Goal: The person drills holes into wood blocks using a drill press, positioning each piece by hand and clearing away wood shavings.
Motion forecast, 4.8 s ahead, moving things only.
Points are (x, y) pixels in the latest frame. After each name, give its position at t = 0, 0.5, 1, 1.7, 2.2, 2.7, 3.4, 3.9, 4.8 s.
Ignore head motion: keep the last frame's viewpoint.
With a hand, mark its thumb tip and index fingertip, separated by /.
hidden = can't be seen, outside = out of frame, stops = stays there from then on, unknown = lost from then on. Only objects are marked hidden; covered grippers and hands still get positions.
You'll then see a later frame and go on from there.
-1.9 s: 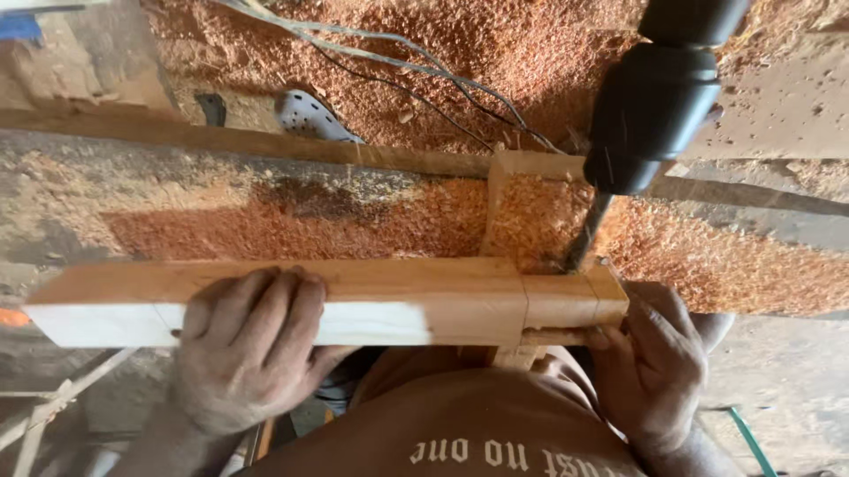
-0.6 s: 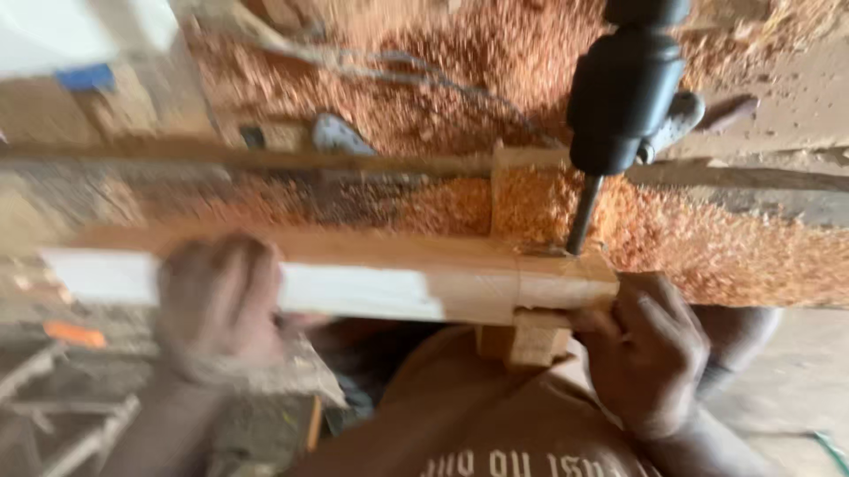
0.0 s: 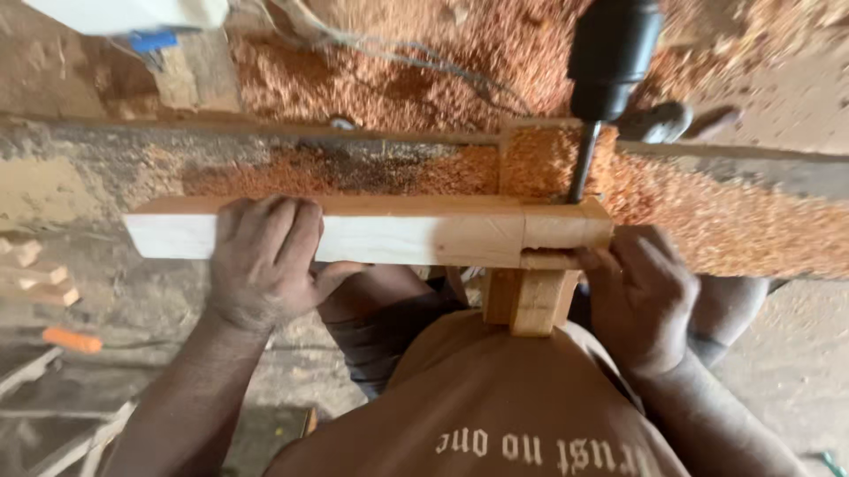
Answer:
pale wood block with drilled slots: (371, 231) (347, 233) (451, 233) (756, 279) (707, 283) hidden hidden hidden hidden
left hand: (362, 258)/(311, 197) (359, 303)/(311, 258) (474, 290)/(510, 265) (767, 389)/outside (320, 187)/(302, 168) (293, 187)/(320, 179) (319, 199)/(332, 196) (326, 194)/(335, 190) (331, 156)/(340, 157)
right hand: (593, 249)/(604, 266) (613, 324)/(610, 238) (693, 439)/(746, 348) (707, 330)/(737, 331) (689, 312)/(736, 324) (613, 324)/(645, 315) outside outside (610, 225)/(619, 236)

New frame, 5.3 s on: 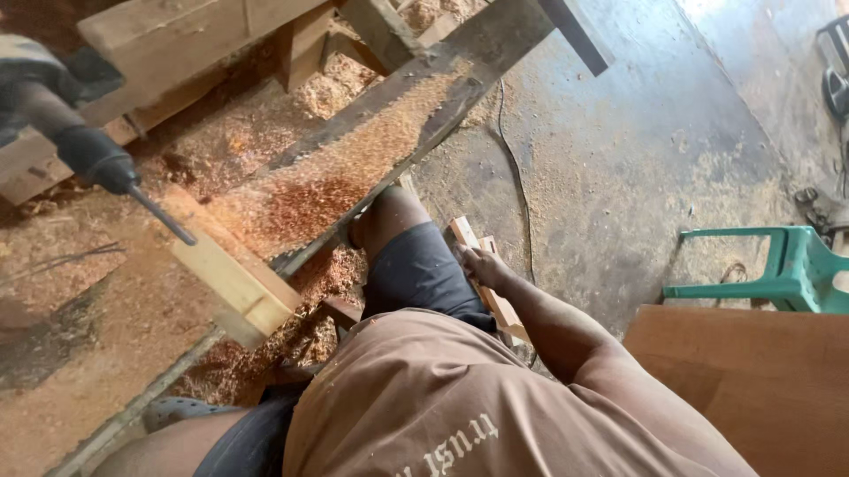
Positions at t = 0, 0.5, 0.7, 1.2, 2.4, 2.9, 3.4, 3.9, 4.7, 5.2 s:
plain wood block with dark streaks: (443, 188) (443, 188) (443, 188) (443, 188) (443, 188) (443, 194) (443, 198) (499, 204) (340, 346) outside
left hand: (178, 304)/(188, 308) (174, 313)/(184, 318) (167, 306)/(179, 311) (23, 424)/(38, 424) (117, 308)/(84, 313) unknown
right hand: (458, 247)/(456, 265) (462, 272)/(469, 273) (457, 277)/(462, 276) (430, 267)/(426, 263) (405, 249)/(426, 251) (387, 222)/(405, 224) (401, 249)/(405, 255) (437, 294)/(406, 289) (377, 267)/(356, 286) (364, 373)/(330, 337)

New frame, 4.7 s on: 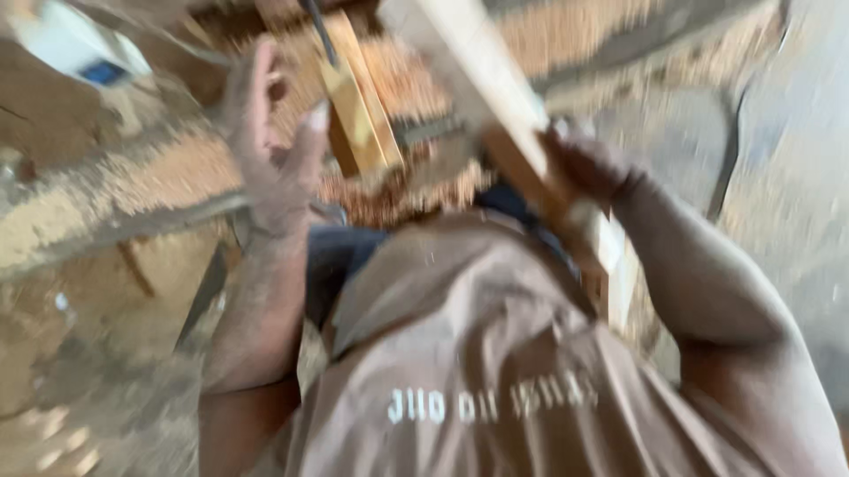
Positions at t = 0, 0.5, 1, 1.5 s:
plain wood block with dark streaks: (501, 119) (464, 195) (431, 188) (435, 179)
left hand: (312, 111)/(266, 54) (336, 156)/(328, 138) (317, 207)/(307, 182) (323, 162)/(279, 135)
right hand: (559, 128)/(534, 153) (517, 219)/(498, 187) (548, 192)/(551, 142) (524, 167)/(518, 128)

